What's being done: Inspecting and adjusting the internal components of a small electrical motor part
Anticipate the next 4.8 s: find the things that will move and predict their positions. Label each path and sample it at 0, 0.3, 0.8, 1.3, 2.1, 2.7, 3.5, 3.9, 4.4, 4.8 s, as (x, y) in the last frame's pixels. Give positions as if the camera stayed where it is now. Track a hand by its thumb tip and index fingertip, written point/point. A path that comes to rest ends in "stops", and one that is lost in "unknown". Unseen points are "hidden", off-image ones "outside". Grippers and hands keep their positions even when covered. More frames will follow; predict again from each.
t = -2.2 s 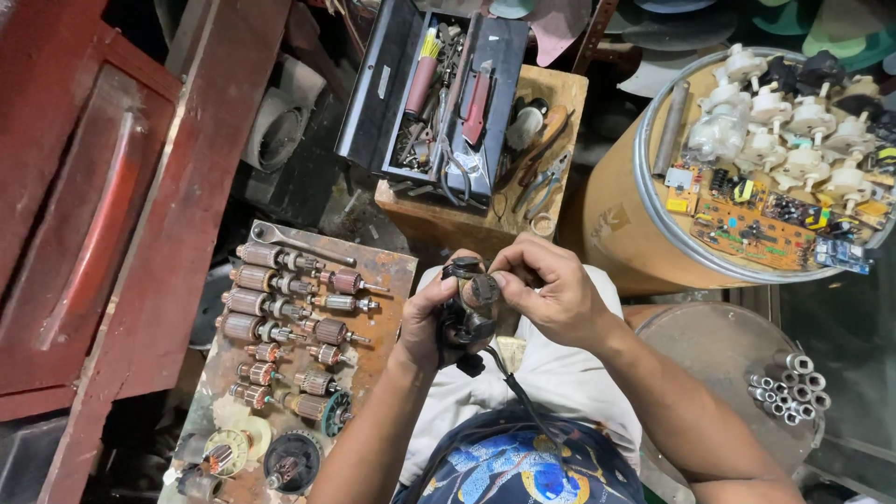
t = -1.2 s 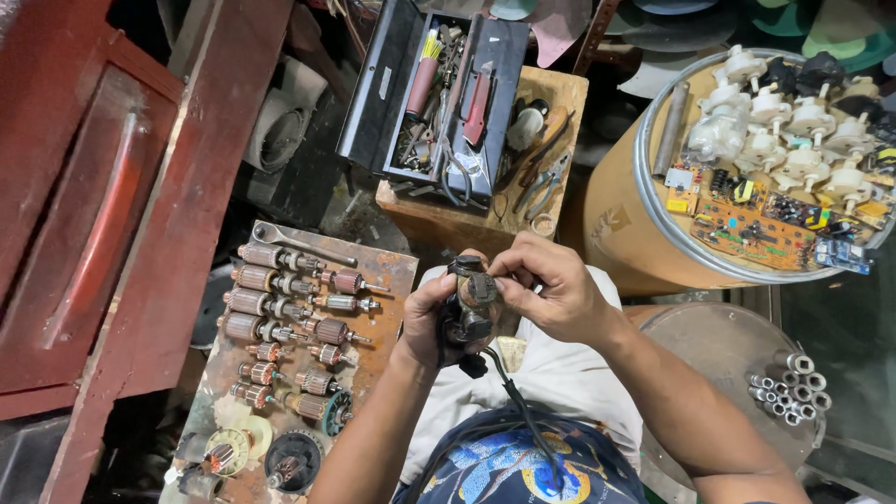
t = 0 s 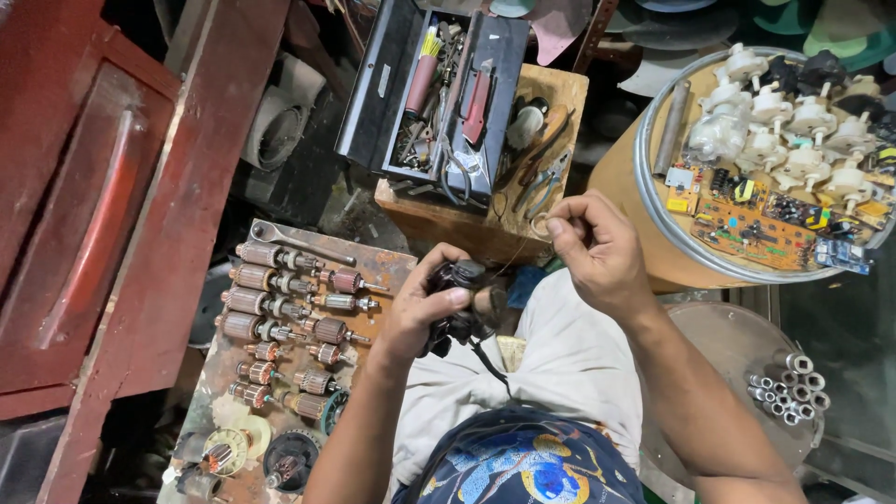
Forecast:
black motor stator with copper coils: (459, 301) (455, 276) (448, 280) (458, 282) (460, 290) (470, 288) (465, 292) (473, 304) (463, 286) (456, 273)
left hand: (467, 291)/(470, 266) (474, 267)/(460, 250) (443, 256)/(441, 242) (454, 262)/(454, 249) (442, 265)/(456, 253) (477, 281)/(474, 259) (460, 275)/(470, 258) (464, 284)/(480, 268) (465, 269)/(462, 257) (469, 263)/(453, 249)
right hand: (551, 222)/(548, 220) (575, 230)/(573, 229) (538, 256)/(526, 216) (503, 278)/(497, 265) (496, 282)/(487, 275) (513, 252)/(509, 250) (512, 285)/(496, 262) (508, 290)/(503, 289) (523, 276)/(520, 276) (522, 279)/(518, 279)

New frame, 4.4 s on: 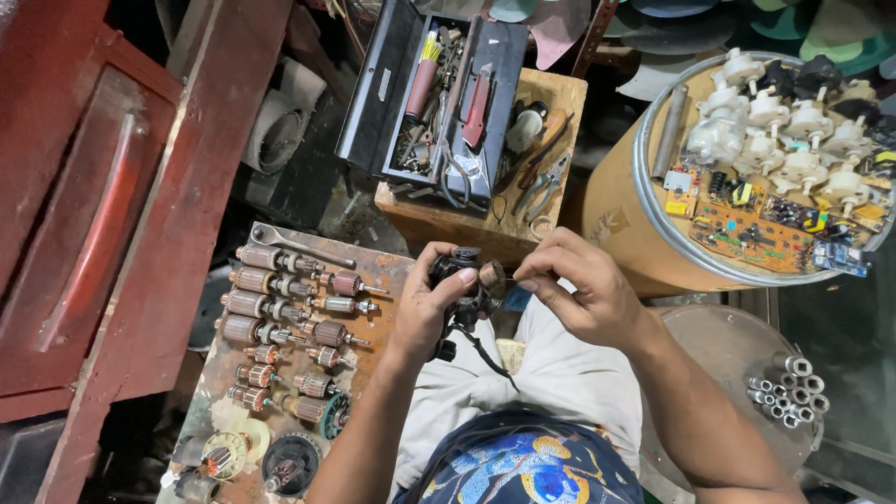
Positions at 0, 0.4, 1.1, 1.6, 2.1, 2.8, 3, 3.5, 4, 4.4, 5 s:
left hand: (466, 270)/(463, 258) (470, 264)/(454, 250) (480, 266)/(459, 251) (470, 263)/(453, 252) (469, 276)/(466, 258) (451, 256)/(443, 247) (460, 260)/(448, 250) (476, 265)/(456, 252) (473, 262)/(457, 252) (462, 261)/(453, 252) (466, 272)/(456, 256)
right hand: (524, 277)/(521, 277) (523, 279)/(519, 280) (495, 277)/(493, 269) (495, 269)/(488, 261) (518, 249)/(517, 247) (553, 260)/(551, 261) (529, 285)/(527, 248) (500, 280)/(504, 250) (491, 274)/(488, 266) (507, 277)/(508, 277) (508, 285)/(505, 280)

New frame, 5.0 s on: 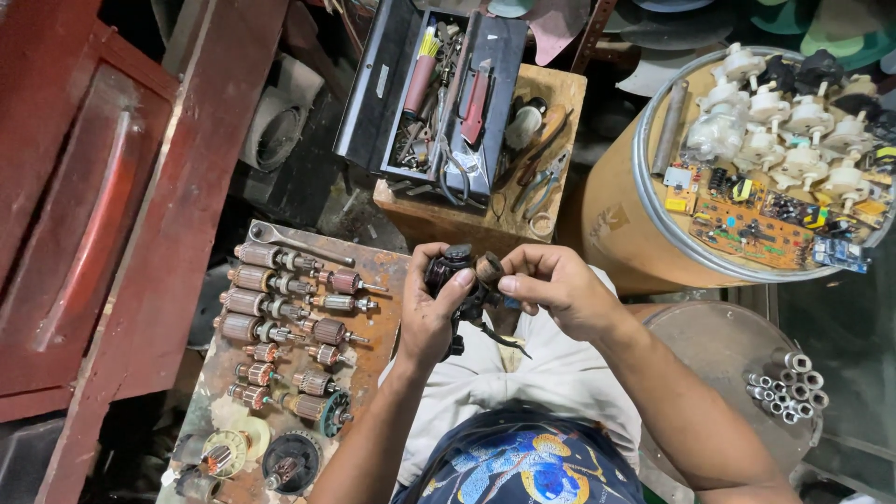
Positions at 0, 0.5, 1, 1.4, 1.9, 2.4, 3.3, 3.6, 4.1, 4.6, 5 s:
black motor stator with copper coils: (462, 283) (463, 278) (463, 281) (467, 299) (468, 283) (470, 283) (473, 285) (462, 278) (456, 290) (471, 298) (462, 305)
left hand: (464, 272)/(454, 256) (483, 275)/(459, 257) (470, 276)/(456, 259) (456, 278)/(467, 262) (479, 272)/(466, 258) (494, 287)/(474, 263) (494, 287)/(474, 263) (485, 274)/(463, 255) (448, 269)/(450, 255) (477, 291)/(473, 270) (451, 284)/(470, 266)
right hand: (506, 284)/(503, 279) (496, 276)/(498, 272) (499, 279)/(498, 283) (507, 265)/(506, 266) (523, 262)/(520, 263) (524, 279)/(513, 266) (505, 277)/(508, 275) (502, 272)/(500, 266) (524, 260)/(527, 263) (527, 244)/(526, 241) (512, 281)/(494, 231)

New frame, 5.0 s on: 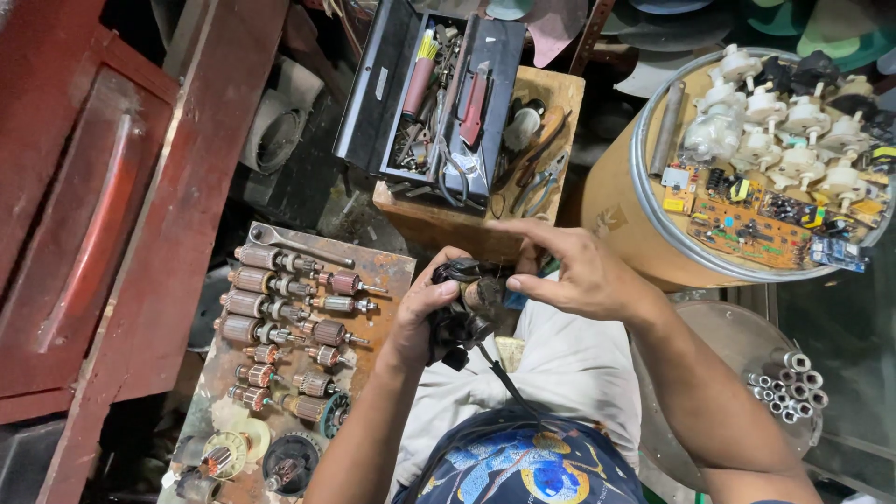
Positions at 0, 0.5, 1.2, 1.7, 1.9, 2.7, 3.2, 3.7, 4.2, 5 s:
black motor stator with copper coils: (462, 304) (456, 299) (459, 298) (461, 298) (464, 299) (457, 289) (477, 302) (448, 283) (464, 293) (467, 286)
left hand: (451, 282)/(470, 265) (429, 257)/(466, 272) (432, 262)/(465, 274) (435, 264)/(465, 273) (447, 268)/(470, 260) (438, 265)/(449, 258) (473, 285)/(480, 269) (435, 255)/(442, 252) (450, 266)/(459, 254) (474, 271)/(470, 259)
right hand: (512, 279)/(494, 229) (498, 292)/(483, 214) (491, 292)/(486, 279) (489, 283)/(482, 280) (491, 262)/(485, 261) (545, 244)/(539, 244) (547, 196)/(538, 197) (594, 246)/(586, 242) (515, 281)/(498, 227) (510, 282)/(501, 285)

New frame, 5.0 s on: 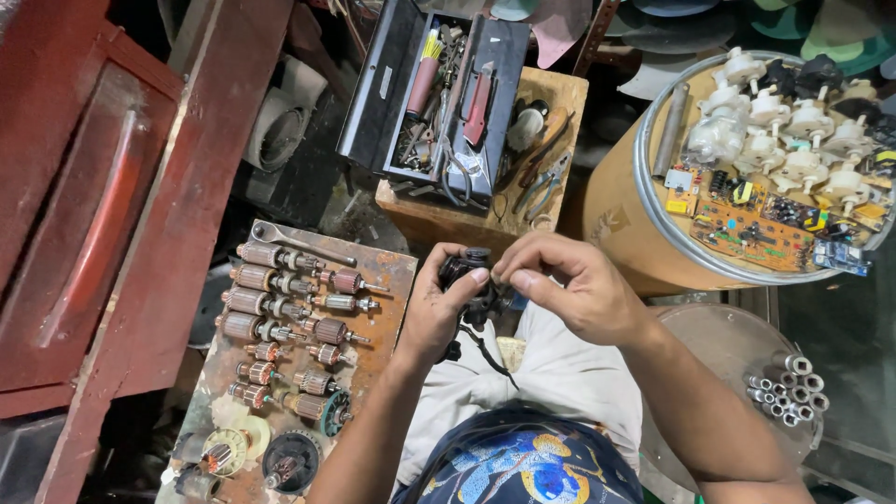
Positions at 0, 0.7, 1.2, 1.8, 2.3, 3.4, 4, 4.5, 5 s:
black motor stator with copper coils: (469, 286) (478, 302) (464, 279) (452, 267) (457, 269) (478, 288) (457, 274) (456, 271) (466, 291)
left hand: (476, 270)/(472, 259) (474, 292)/(480, 271) (468, 260)/(459, 254) (468, 261)/(448, 247) (481, 272)/(452, 247) (500, 300)/(483, 268) (474, 263)/(454, 248) (476, 262)/(454, 246) (462, 278)/(465, 255)
right hand: (513, 282)/(504, 284) (534, 217)/(523, 225) (536, 263)/(524, 268) (523, 260)/(513, 261) (489, 265)/(489, 257) (526, 219)/(511, 226) (539, 259)/(525, 271) (551, 263)/(535, 282) (508, 272)/(501, 259)

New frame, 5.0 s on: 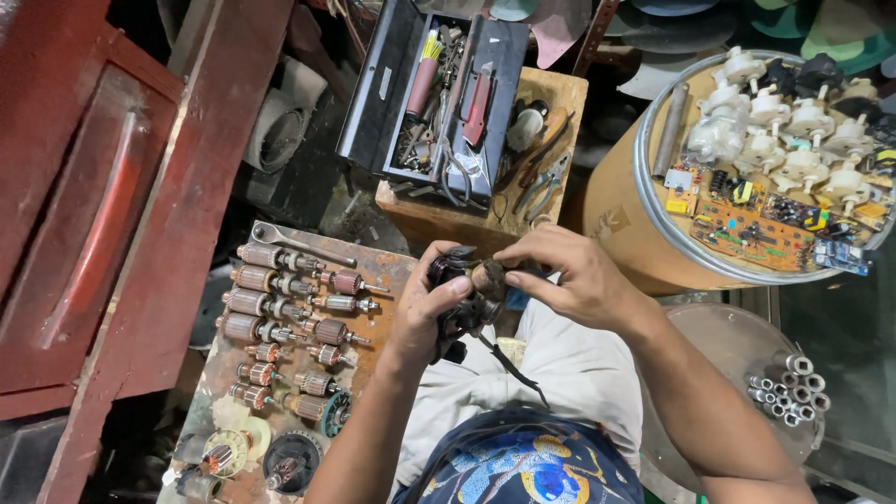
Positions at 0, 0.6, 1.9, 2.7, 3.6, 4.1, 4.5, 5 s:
black motor stator with copper coils: (465, 291) (473, 279) (479, 284) (480, 282) (477, 278) (461, 275) (481, 290) (484, 284)
left hand: (460, 279)/(464, 256) (504, 286)/(478, 256) (451, 272)/(483, 260) (470, 290)/(483, 290) (517, 301)/(487, 281) (442, 278)/(457, 272) (488, 316)/(485, 303) (511, 312)/(491, 294)
right hand: (506, 273)/(499, 260) (525, 270)/(510, 269) (527, 245)/(531, 246) (538, 243)/(566, 255) (544, 249)/(578, 260) (571, 255)/(596, 261) (527, 236)/(536, 231) (524, 234)/(528, 225)

